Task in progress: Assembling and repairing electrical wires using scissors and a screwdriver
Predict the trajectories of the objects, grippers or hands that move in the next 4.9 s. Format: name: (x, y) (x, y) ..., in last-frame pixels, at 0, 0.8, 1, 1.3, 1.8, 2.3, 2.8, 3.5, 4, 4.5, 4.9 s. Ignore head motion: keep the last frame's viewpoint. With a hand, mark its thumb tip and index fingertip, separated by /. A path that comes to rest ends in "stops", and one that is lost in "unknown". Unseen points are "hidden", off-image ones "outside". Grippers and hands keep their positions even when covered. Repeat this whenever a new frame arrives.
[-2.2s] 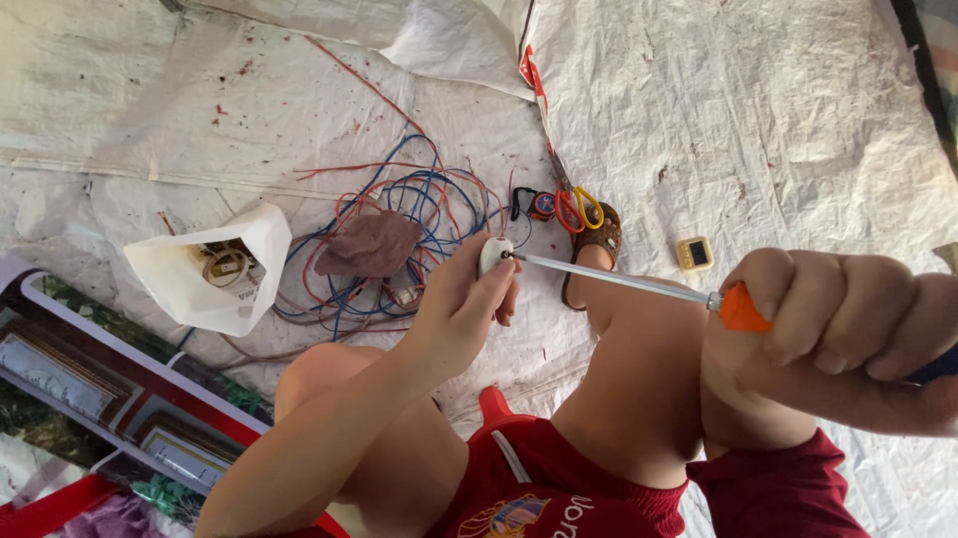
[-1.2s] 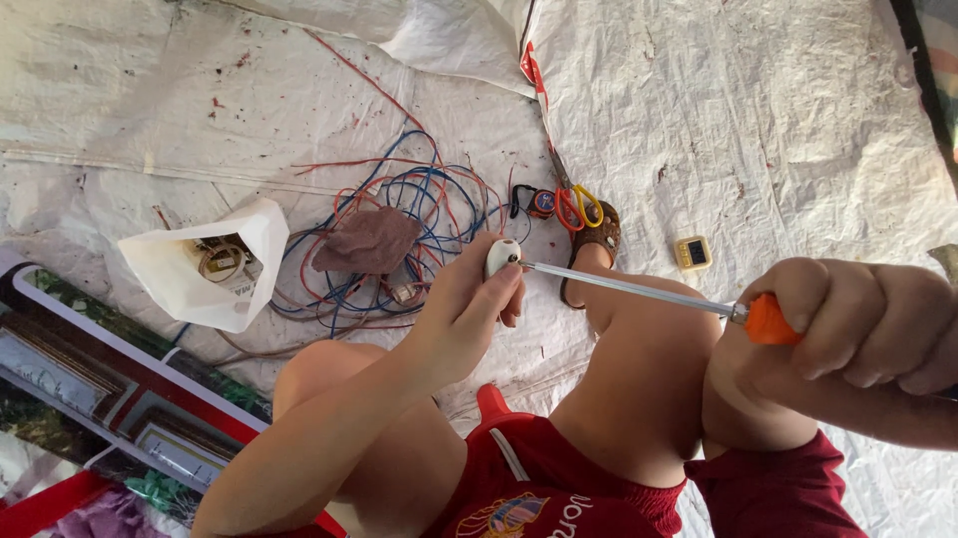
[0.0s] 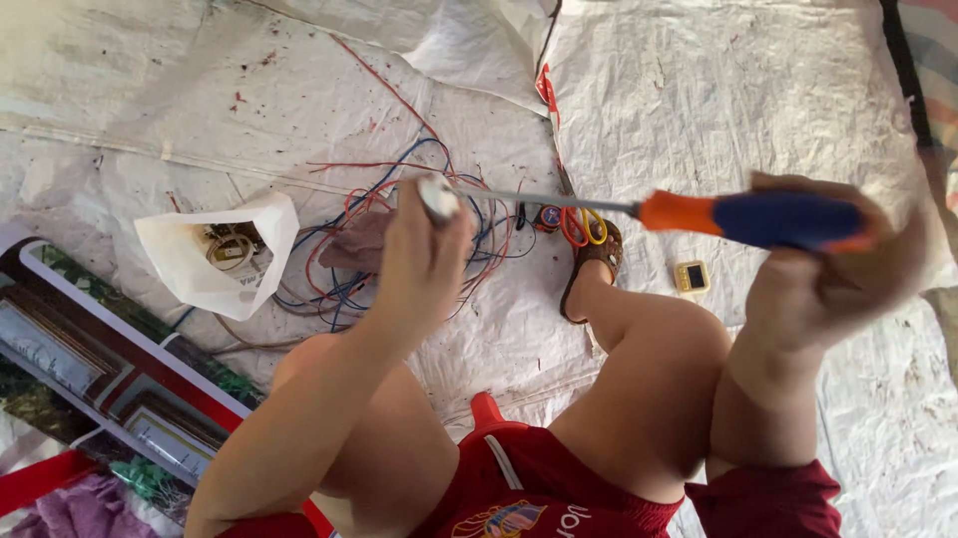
white plastic inline switch: (437, 197) (308, 159) (309, 162) (309, 171) (316, 182) (303, 173) (299, 177) (309, 175) (313, 169) (321, 170) (331, 171)
orange and blue screwdriver: (666, 212) (524, 230) (527, 224) (524, 227) (532, 238) (517, 238) (516, 241) (522, 226) (515, 218) (518, 231) (531, 210)
left hand: (461, 215)/(453, 200) (319, 164)/(316, 126) (320, 167)/(320, 129) (323, 174)/(325, 138) (332, 183)/(331, 141) (325, 179)/(320, 134) (323, 176)/(311, 140) (324, 177)/(319, 146) (328, 176)/(323, 141) (332, 176)/(331, 142) (343, 179)/(339, 144)
right hand: (748, 259)/(797, 197) (597, 265)/(566, 216) (565, 279)/(571, 233) (585, 220)/(562, 243) (562, 281)/(569, 243) (561, 298)/(557, 225) (591, 234)/(568, 261) (590, 243)/(573, 226) (576, 224)/(557, 222) (551, 278)/(566, 228) (587, 216)/(579, 213)

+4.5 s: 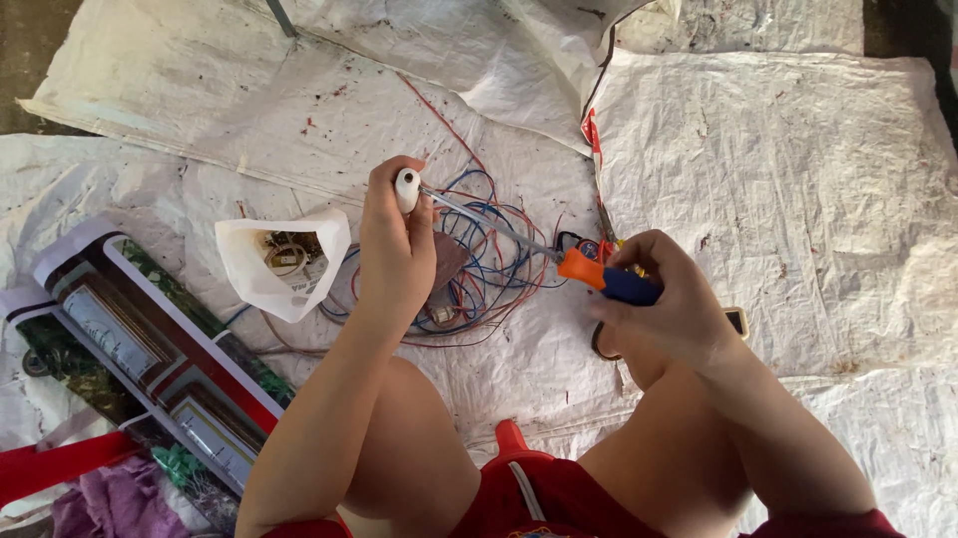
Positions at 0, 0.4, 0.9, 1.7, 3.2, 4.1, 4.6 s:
white plastic inline switch: (407, 188) (416, 190) (410, 186) (412, 190) (427, 246) (469, 271) (444, 238)
orange and blue screwdriver: (567, 262) (581, 245) (571, 247) (569, 259) (584, 316) (606, 298) (588, 295)
left hand: (416, 194)/(419, 165) (426, 198)/(426, 168) (421, 193)/(420, 163) (423, 194)/(426, 161) (436, 229)/(460, 213) (464, 252)/(500, 226) (445, 230)/(453, 185)
right hand: (595, 308)/(614, 264) (634, 254)/(625, 251) (602, 282)/(609, 253) (602, 279)/(594, 256) (616, 303)/(598, 339) (634, 301)/(603, 306) (603, 323)/(596, 295)

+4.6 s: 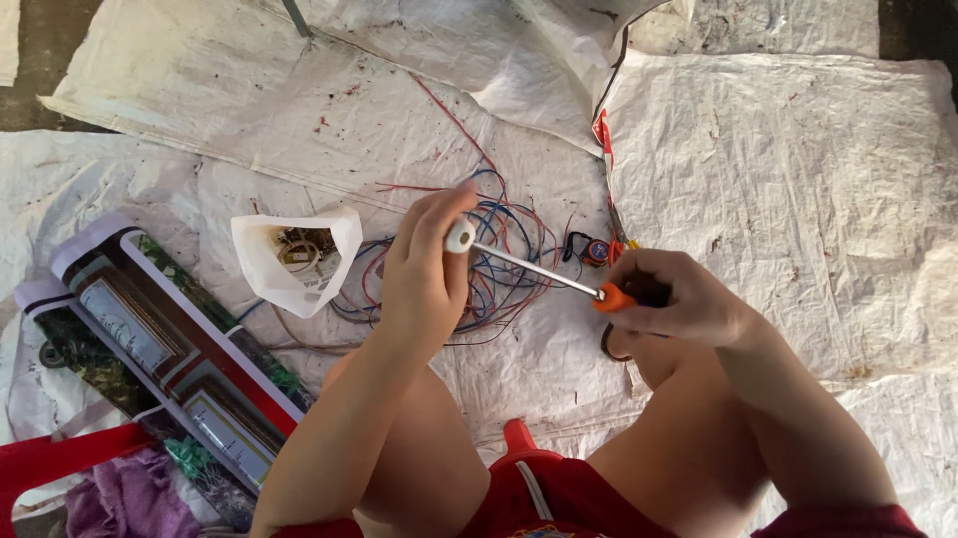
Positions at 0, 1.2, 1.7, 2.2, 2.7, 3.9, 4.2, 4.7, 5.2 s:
white plastic inline switch: (460, 235) (448, 219) (436, 214) (439, 222) (441, 217) (460, 211) (463, 213) (462, 222) (461, 223)
orange and blue screwdriver: (602, 296) (589, 305) (574, 295) (579, 312) (582, 290) (599, 297) (597, 293) (596, 299) (602, 311)
left hand: (460, 227)/(469, 182) (454, 214)/(461, 169) (453, 213)/(438, 157) (467, 229)/(443, 161) (455, 218)/(454, 172) (473, 218)/(461, 168) (475, 220)/(460, 164) (472, 227)/(468, 177) (470, 230)/(469, 185)
right hand: (616, 324)/(609, 296) (620, 332)/(576, 318) (585, 320)/(575, 315) (592, 320)/(589, 353) (586, 317)/(590, 295) (622, 299)/(596, 318) (604, 318)/(604, 315) (609, 309)/(607, 330) (623, 300)/(599, 346)

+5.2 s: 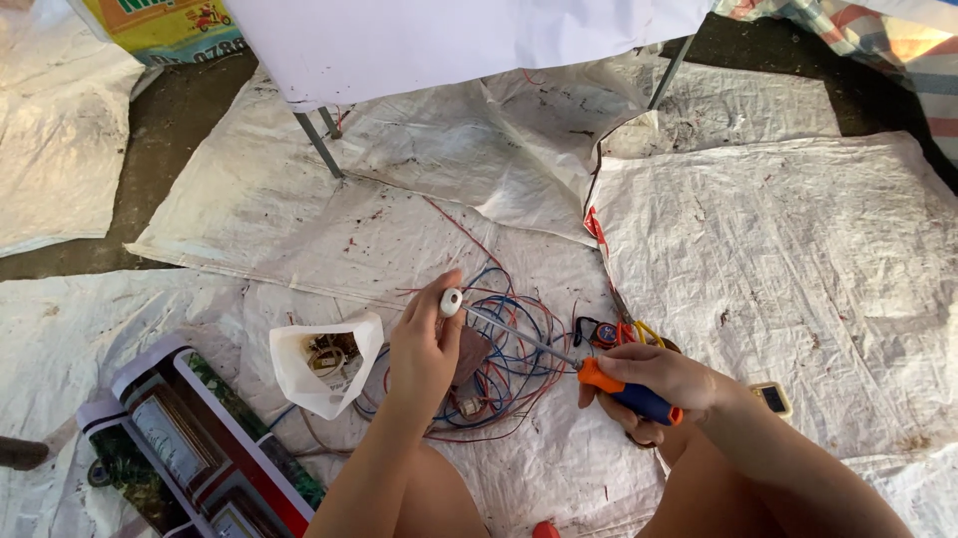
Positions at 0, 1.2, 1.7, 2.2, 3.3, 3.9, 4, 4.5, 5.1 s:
white plastic inline switch: (451, 302) (453, 295) (453, 290) (452, 291) (461, 299) (463, 317) (463, 323) (463, 318) (461, 315)
orange and blue screwdriver: (585, 369) (580, 349) (578, 365) (573, 357) (584, 364) (605, 364) stops
left hand: (459, 307)/(455, 270) (465, 303)/(447, 270) (463, 297)/(453, 276) (464, 299)/(449, 279) (483, 317)/(459, 267) (477, 338)/(462, 280) (487, 342)/(462, 278) (490, 331)/(449, 274) (489, 332)/(462, 281)
right hand: (602, 357)/(588, 403) (588, 362)/(589, 363) (597, 354)/(581, 395) (573, 382)/(575, 353) (598, 352)/(581, 382) (621, 360)/(597, 376) stops

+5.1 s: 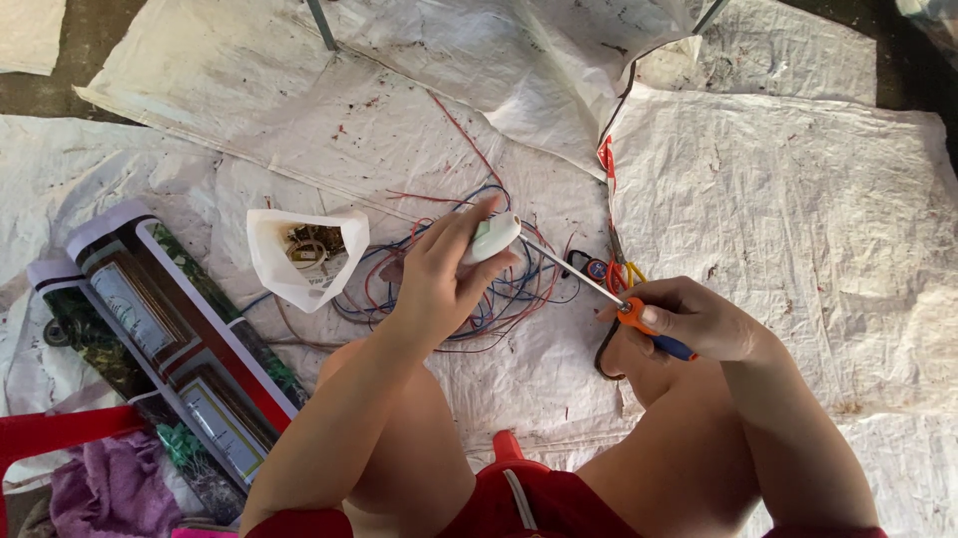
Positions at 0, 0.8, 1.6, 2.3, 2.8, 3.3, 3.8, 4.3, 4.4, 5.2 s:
white plastic inline switch: (493, 236) (488, 254) (489, 240) (472, 235) (487, 239) (472, 228) (367, 212) (371, 239) (376, 245) (384, 226)
orange and blue screwdriver: (627, 309) (623, 318) (623, 313) (603, 311) (611, 339) (598, 337) (621, 304) (617, 271) (590, 279) (566, 284)
left hand: (521, 260)/(500, 197) (501, 265)/(496, 236) (508, 261)/(489, 203) (469, 243)/(493, 208) (484, 247)/(511, 219) (473, 246)/(502, 217) (350, 221)/(387, 200) (358, 224)/(382, 229) (363, 230)/(378, 234) (399, 194)/(376, 194)
right hand: (648, 307)/(614, 316) (644, 318)/(622, 326) (642, 317)/(617, 323) (604, 332)/(599, 296) (635, 327)/(593, 354) (618, 313)/(574, 357) (640, 282)/(623, 325) (608, 286)/(626, 279) (584, 290)/(602, 291) (567, 291)/(579, 266)

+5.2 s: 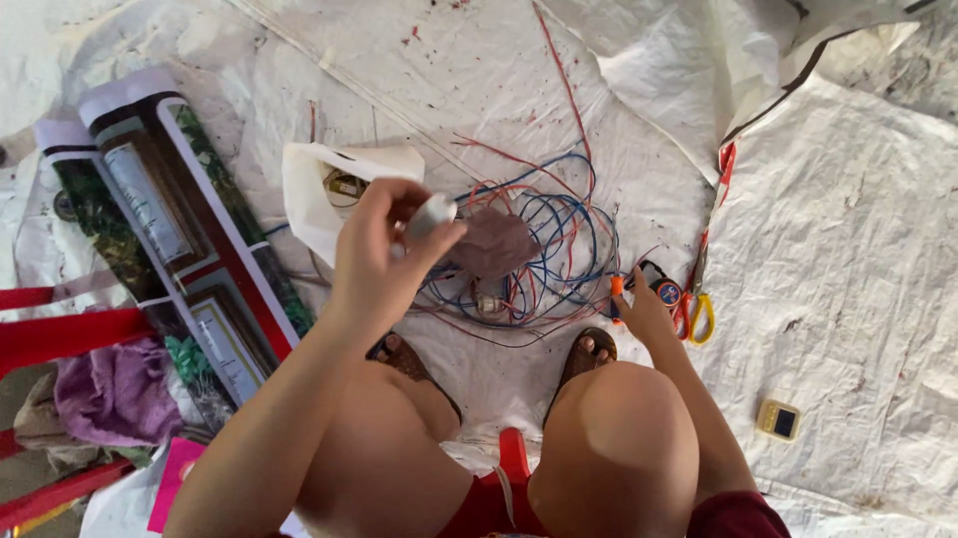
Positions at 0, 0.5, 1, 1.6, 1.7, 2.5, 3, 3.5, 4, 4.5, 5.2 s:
white plastic inline switch: (428, 221) (461, 288) (388, 294) (441, 249) (444, 252) (433, 242) stops
orange and blue screwdriver: (617, 287) (617, 285) (617, 285) (617, 285) (617, 285) (617, 285) (619, 301) (621, 311) (609, 303) stops
brown cloth: (493, 244) (493, 244) (493, 244) (493, 244) (493, 244) (493, 244) (493, 244) (493, 244) (502, 260) (479, 273) (471, 281)
left hand: (459, 226)/(428, 202) (473, 335)/(459, 289) (400, 332)/(381, 296) (445, 262)/(434, 245) (448, 259)/(436, 247) (419, 266)/(419, 271) (466, 287)/(461, 289) (475, 309)/(490, 290) (470, 300)/(470, 279) (446, 287)/(429, 292) (457, 288)/(448, 277)
right hand: (615, 298)/(639, 271) (760, 368)/(759, 369) (807, 326)/(802, 311) (652, 356)/(628, 312) (593, 326)/(570, 285) (601, 310)/(607, 302) (609, 325)/(628, 321) (616, 322)/(621, 327) (678, 339)/(692, 334) (687, 338)/(704, 332) (660, 322)/(671, 293)

